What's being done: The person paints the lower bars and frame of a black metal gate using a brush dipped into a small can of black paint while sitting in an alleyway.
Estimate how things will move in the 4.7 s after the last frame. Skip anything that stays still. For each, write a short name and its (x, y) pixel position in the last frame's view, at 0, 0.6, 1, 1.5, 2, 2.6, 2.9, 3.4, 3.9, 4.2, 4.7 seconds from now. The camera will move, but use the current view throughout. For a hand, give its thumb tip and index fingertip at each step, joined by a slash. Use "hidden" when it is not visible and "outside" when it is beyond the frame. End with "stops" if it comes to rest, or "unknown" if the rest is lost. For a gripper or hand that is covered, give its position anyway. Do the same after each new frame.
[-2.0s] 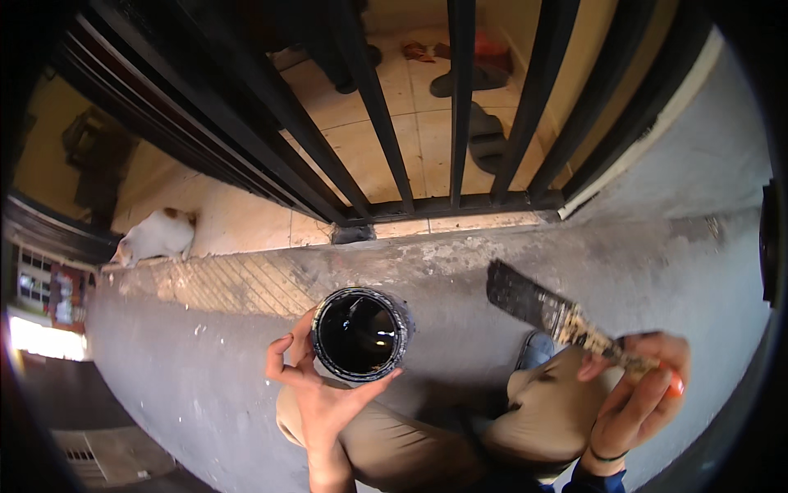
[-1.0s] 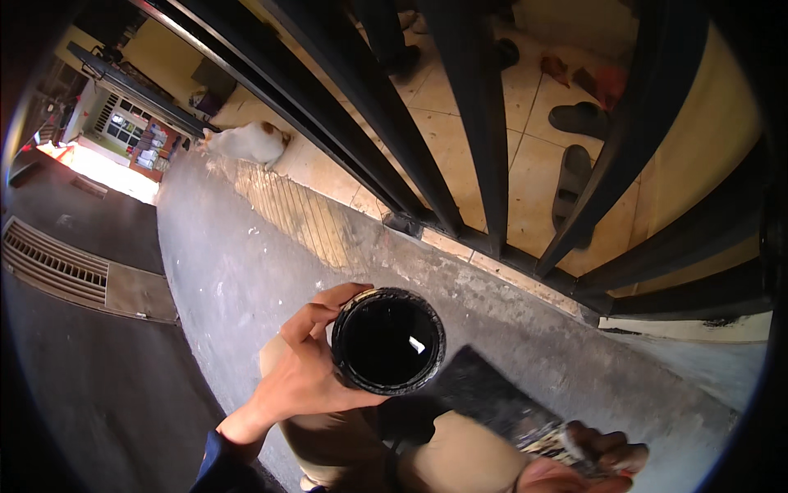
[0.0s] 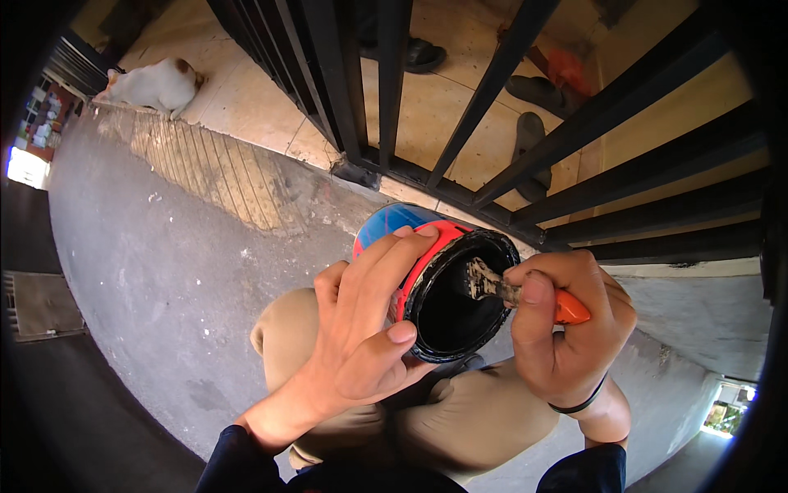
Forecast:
small can of black paint: (443, 283) (450, 290) (445, 283) (436, 272) (419, 263) (418, 268) (415, 269) (420, 263) (413, 261) (410, 260) (338, 244)
paintbrush with orange handle: (502, 288) (502, 297) (521, 310) (531, 264) (511, 274) (471, 265) (492, 275) (500, 287) (484, 301) (498, 278) (513, 213)
left hand: (465, 325)/(431, 308) (467, 329)/(429, 321) (451, 321)/(421, 282) (441, 313)/(399, 260) (422, 302)/(393, 266) (427, 297)/(392, 294) (426, 302)/(375, 284) (430, 299)/(374, 264) (425, 299)/(364, 253) (425, 299)/(362, 251) (371, 291)/(256, 244)
right hand: (515, 279)/(523, 275) (515, 290)/(522, 286) (565, 323)/(559, 303) (584, 235)/(560, 246) (575, 242)/(556, 248) (476, 248)/(486, 249) (516, 272)/(521, 261) (538, 345)/(535, 308) (520, 364)/(523, 321) (579, 288)/(552, 272) (556, 220)/(535, 221)

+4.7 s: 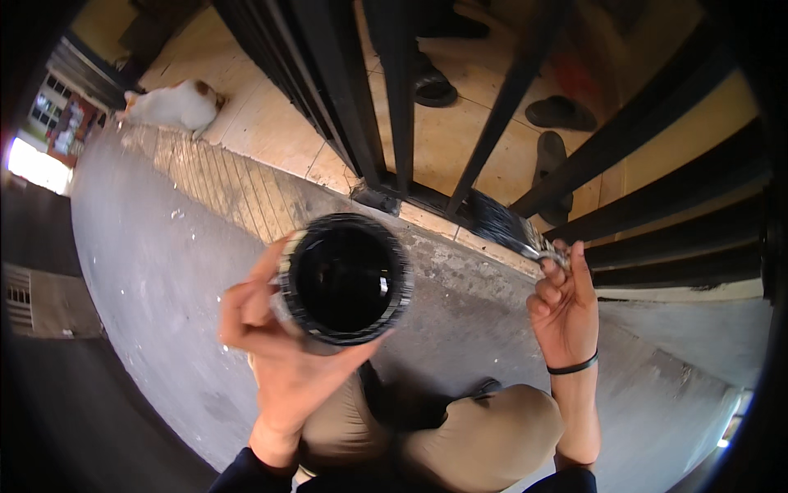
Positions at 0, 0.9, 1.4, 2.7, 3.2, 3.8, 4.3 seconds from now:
small can of black paint: (345, 281) (280, 289) (282, 292) (301, 291) stops
paintbrush with orange handle: (529, 242) (456, 177) (436, 195) (433, 178) (434, 218) (425, 186) (438, 216)
left hand: (380, 325)/(261, 282) (320, 332)/(174, 293) (320, 333)/(175, 296) (339, 336)/(196, 295) (338, 341)/(191, 301) stops
right hand: (574, 247)/(552, 250) (470, 218)/(471, 195) (456, 217)/(451, 198) (449, 207)/(451, 182) (438, 248)/(444, 227) (431, 241)/(436, 215) (444, 234)/(448, 218)

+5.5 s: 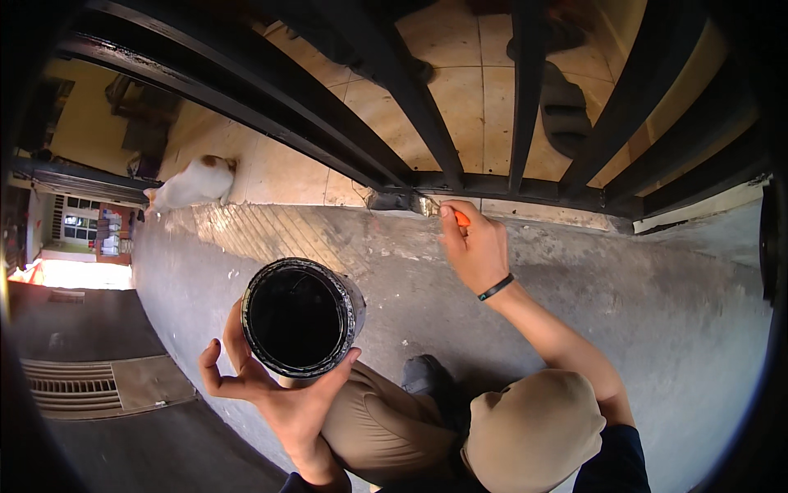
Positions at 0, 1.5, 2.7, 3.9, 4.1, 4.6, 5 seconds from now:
paintbrush with orange handle: (433, 207) (410, 145) (305, 67) (277, 78) (230, 35) outside (405, 186)
left hand: (352, 350)/(212, 337) (351, 351)/(214, 338) (359, 350)/(232, 339) (357, 348)/(231, 339) (360, 349)/(233, 336) (356, 348)/(229, 339) (349, 351)/(219, 340)
right hand: (445, 211)/(447, 205) (438, 183)/(432, 156) (374, 167)/(338, 107) (317, 99)/(306, 49) (287, 95)/(274, 27) outside (419, 225)/(419, 189)

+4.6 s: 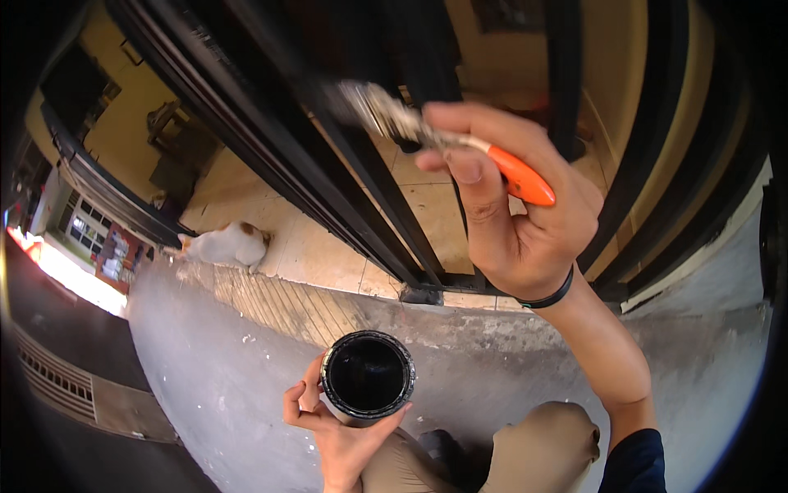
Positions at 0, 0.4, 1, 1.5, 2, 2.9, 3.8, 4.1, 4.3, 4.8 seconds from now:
small can of black paint: (367, 376) (363, 376) (370, 373) (367, 380) (359, 379) (361, 381) (312, 380) (292, 379) (289, 385) (300, 376)
paintbrush with orange handle: (419, 129) (459, 285) (457, 298) (460, 301) (451, 291) (458, 303) (476, 310) (428, 309) (426, 299) (478, 311)
left hand: (406, 403)/(307, 385) (397, 407)/(292, 385) (402, 403)/(292, 378) (402, 413)/(287, 391) (403, 411)/(291, 386) (403, 412)/(291, 386) (368, 408)/(239, 389) (346, 404)/(232, 388) (348, 412)/(235, 387) (351, 405)/(234, 387)
right hand: (439, 172)/(445, 135) (465, 312)/(470, 287) (463, 327)/(457, 313) (464, 330)/(457, 314) (468, 320)/(460, 306) (465, 325)/(459, 312) (489, 336)/(482, 323) (439, 330)/(436, 319) (434, 321)/(433, 311) (498, 331)/(483, 320)

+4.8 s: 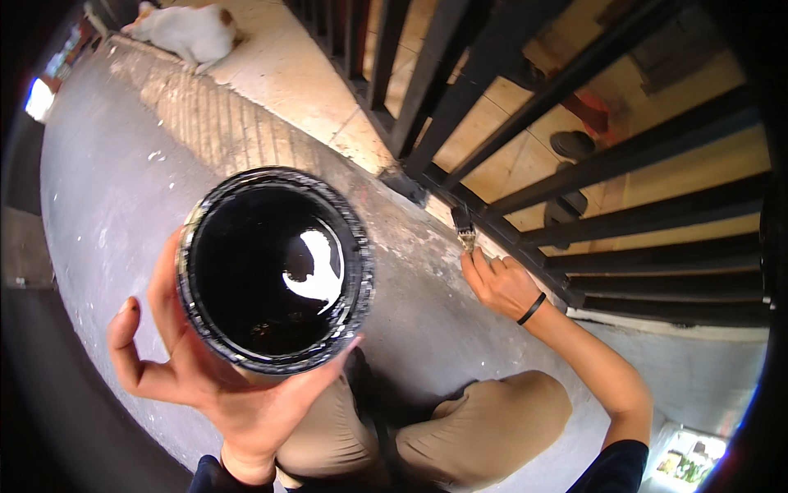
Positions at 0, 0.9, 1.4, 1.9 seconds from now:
small can of black paint: (276, 271) (455, 283) (512, 297) (542, 332)
paintbrush with orange handle: (468, 239) (618, 343) (622, 404) (614, 392)
left hand: (347, 337)/(126, 278) (472, 337)/(327, 284) (487, 346)/(517, 279) (507, 362)/(569, 309)
right hand: (478, 271)/(471, 252) (639, 352)/(629, 348) (628, 429)/(629, 414) (617, 420)/(628, 408)

